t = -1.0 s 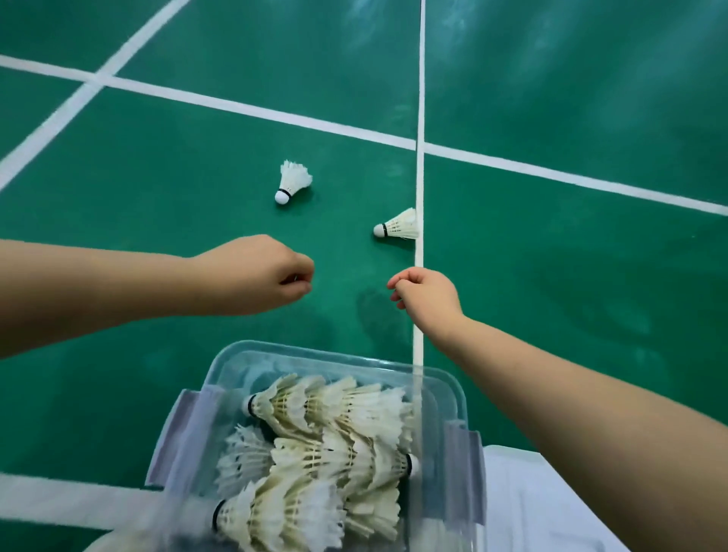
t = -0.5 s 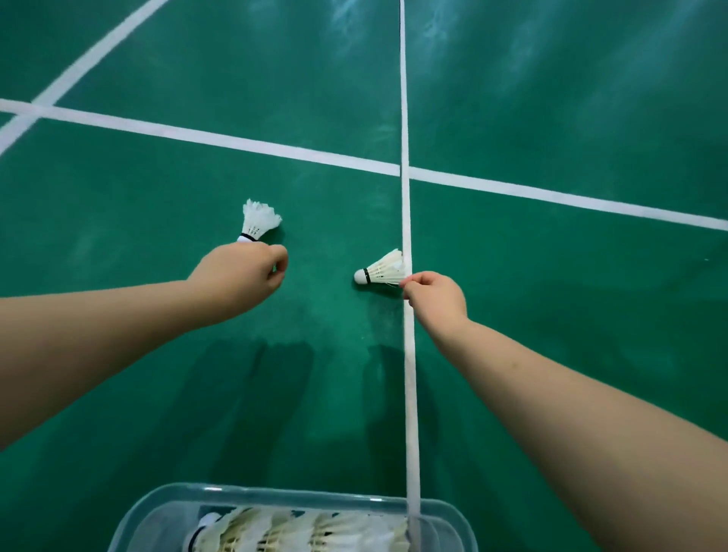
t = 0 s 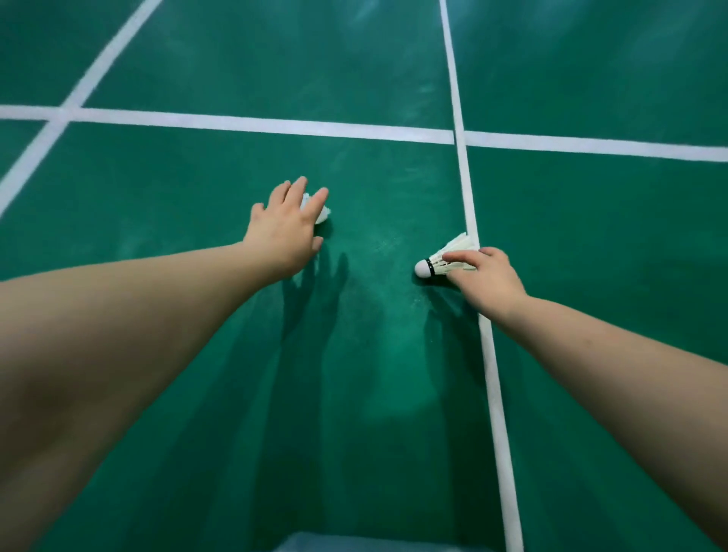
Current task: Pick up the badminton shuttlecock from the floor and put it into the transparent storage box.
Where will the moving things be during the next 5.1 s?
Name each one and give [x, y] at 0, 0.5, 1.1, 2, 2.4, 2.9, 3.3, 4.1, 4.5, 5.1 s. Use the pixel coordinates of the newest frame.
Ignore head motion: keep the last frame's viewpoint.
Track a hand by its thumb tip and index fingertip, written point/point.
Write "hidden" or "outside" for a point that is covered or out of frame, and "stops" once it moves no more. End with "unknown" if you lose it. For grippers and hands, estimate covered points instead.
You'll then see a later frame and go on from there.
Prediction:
white feather shuttlecock: [315, 212] [316, 211] [330, 244] outside outside outside outside hidden hidden hidden
cream feather shuttlecock: [446, 259] [426, 276] [414, 282] outside outside outside outside outside outside outside
left hand: [320, 237]/[320, 188] [321, 222]/[318, 170] [324, 249]/[316, 243] outside outside outside outside outside outside outside
right hand: [455, 268]/[438, 254] [435, 270]/[419, 271] [425, 276]/[411, 278] outside outside outside outside outside outside outside

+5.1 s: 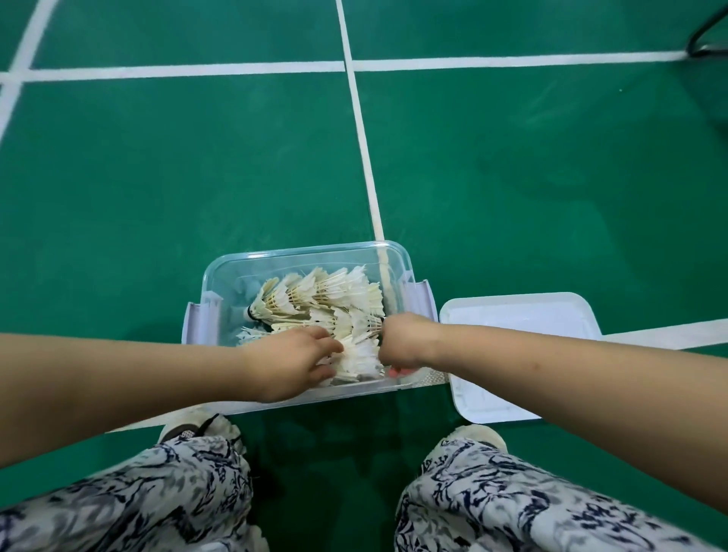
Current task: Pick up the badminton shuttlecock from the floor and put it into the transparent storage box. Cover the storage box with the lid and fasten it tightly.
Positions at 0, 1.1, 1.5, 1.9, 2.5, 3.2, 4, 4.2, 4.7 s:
cream feather shuttlecock: [369, 326] [399, 325] [399, 325] hidden hidden hidden hidden hidden hidden
white box lid with gray handle: [524, 356] [524, 356] [543, 347] [519, 263] [388, 66] [307, 297] [325, 323] [323, 322] [320, 319]
left hand: [342, 362]/[349, 346] [493, 334]/[494, 322] [518, 331]/[520, 322] [497, 288]/[480, 246] [341, 175]/[296, 69] [237, 309]/[192, 257] [265, 330]/[230, 285] [248, 322]/[203, 281] [242, 330]/[229, 339]
right hand: [383, 353]/[383, 365] [454, 364]/[457, 378] [493, 349]/[487, 361] [553, 254]/[599, 282] unknown

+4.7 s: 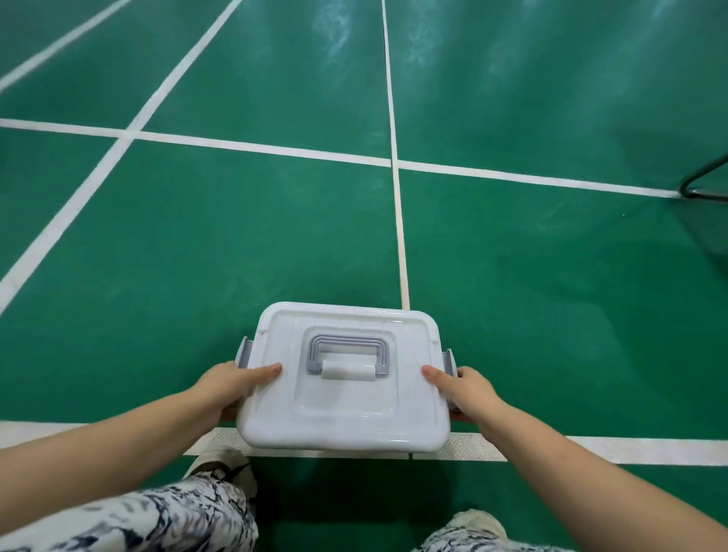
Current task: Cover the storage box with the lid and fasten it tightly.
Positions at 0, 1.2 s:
white box lid with gray handle: [346, 374] [350, 359]
left hand: [284, 372]/[267, 379] [272, 343]/[258, 355]
right hand: [421, 368]/[434, 380] [427, 352]/[433, 367]

